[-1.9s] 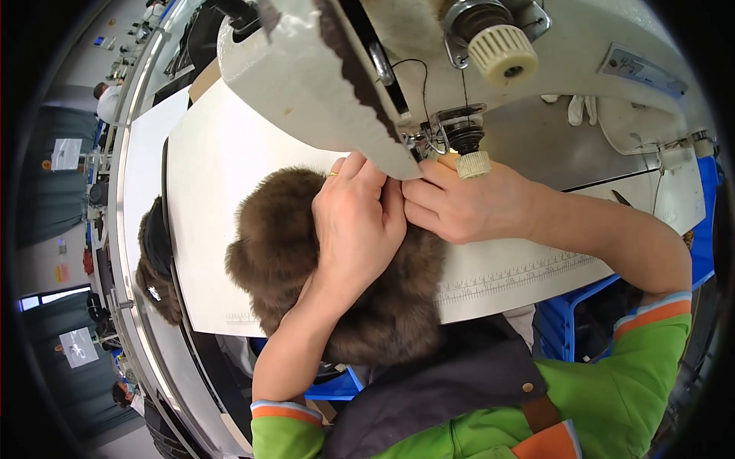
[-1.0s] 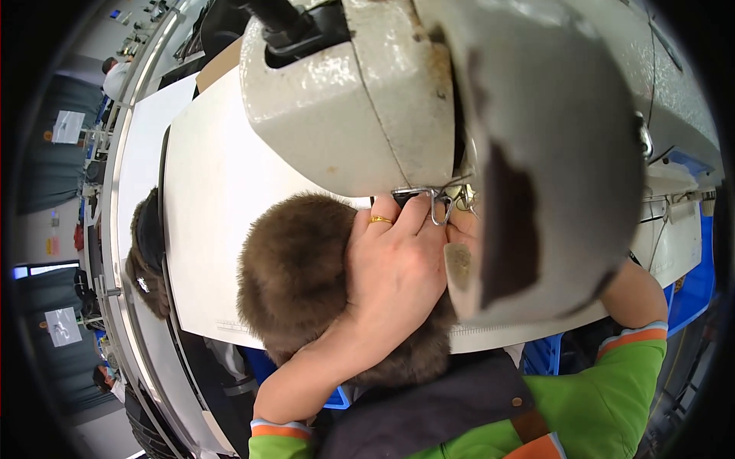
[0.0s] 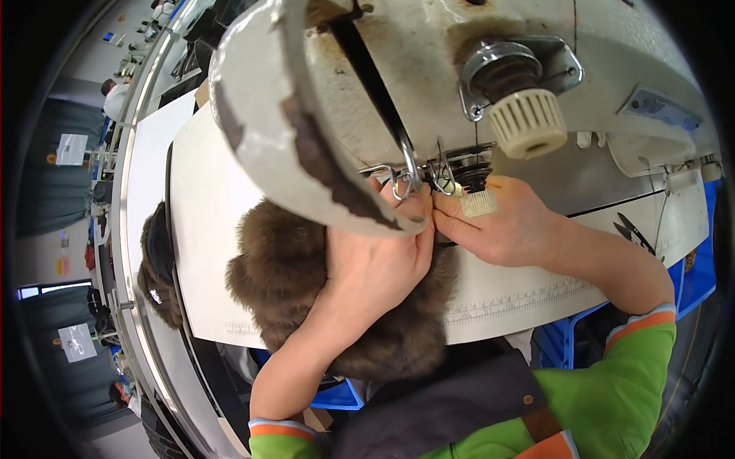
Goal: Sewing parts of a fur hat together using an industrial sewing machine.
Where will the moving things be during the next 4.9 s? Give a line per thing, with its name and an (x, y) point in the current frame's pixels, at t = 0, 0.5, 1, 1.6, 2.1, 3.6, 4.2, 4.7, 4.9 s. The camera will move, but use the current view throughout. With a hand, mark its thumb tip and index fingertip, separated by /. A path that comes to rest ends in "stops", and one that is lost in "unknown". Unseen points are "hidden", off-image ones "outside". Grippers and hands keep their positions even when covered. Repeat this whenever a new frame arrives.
brown fur hat with black lining: (342, 291) (338, 286) (333, 290) (323, 295) (318, 298) (308, 287) (321, 291) (333, 298) (342, 302)
left hand: (420, 216)/(421, 197) (412, 202)/(411, 192) (401, 210)/(389, 194) (390, 224)/(346, 200) (331, 210)/(350, 187) (374, 224)/(380, 201) (372, 209)/(357, 209) (380, 213)/(376, 200) (375, 220)/(377, 195)
right hand: (463, 233)/(456, 222) (467, 236)/(446, 210) (422, 228)/(409, 213) (380, 330)/(386, 301) (367, 324)/(373, 251) (391, 228)/(390, 222) (380, 223)/(384, 230) (391, 229)/(407, 238) (384, 224)/(393, 235)

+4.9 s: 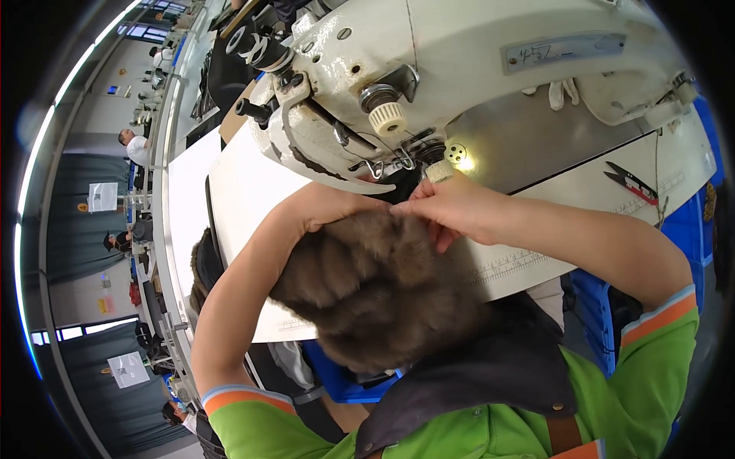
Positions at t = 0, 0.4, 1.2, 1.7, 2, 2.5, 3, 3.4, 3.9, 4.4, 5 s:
brown fur hat with black lining: (373, 285) (381, 285) (359, 281) (361, 278) (365, 279) (365, 278) (364, 283) (366, 285) (368, 280) (339, 277) (333, 267)
left hand: (391, 211)/(391, 191) (381, 201)/(379, 198) (396, 205)/(376, 194) (408, 220)/(393, 193) (393, 208)/(385, 200) (401, 221)/(400, 207) (390, 222)/(395, 206) (411, 211)/(397, 207) (403, 196)/(393, 196) (415, 205)/(405, 206) (423, 210)/(417, 200)
right hand: (398, 212)/(409, 221) (401, 221)/(422, 224) (406, 196)/(411, 212) (415, 202)/(422, 217) (407, 206)/(415, 219) (414, 217)/(416, 227) (426, 228)/(408, 220) (426, 237)/(404, 228) (435, 226)/(422, 192) (427, 268)/(406, 265) (443, 192)/(425, 184)

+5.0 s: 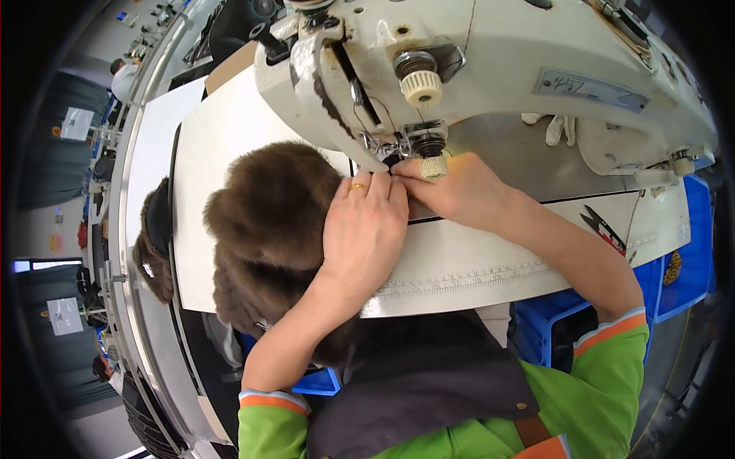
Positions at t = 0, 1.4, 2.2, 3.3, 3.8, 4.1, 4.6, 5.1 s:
brown fur hat with black lining: (289, 243) (311, 245) (313, 249) (310, 247) (314, 245) (315, 255) stops
left hand: (396, 206)/(392, 195) (393, 212)/(398, 184) (391, 198)/(397, 186) (391, 193)/(395, 184) (393, 185)/(392, 171) (377, 201)/(381, 192) (388, 198)/(394, 192) (391, 196)/(396, 188)
right hand: (418, 194)/(403, 181) (441, 220)/(424, 207) (437, 220)/(425, 204) (444, 213)/(426, 197) (427, 209)/(415, 195) (428, 216)/(406, 199) (427, 220)/(411, 206) (434, 218)/(427, 203)

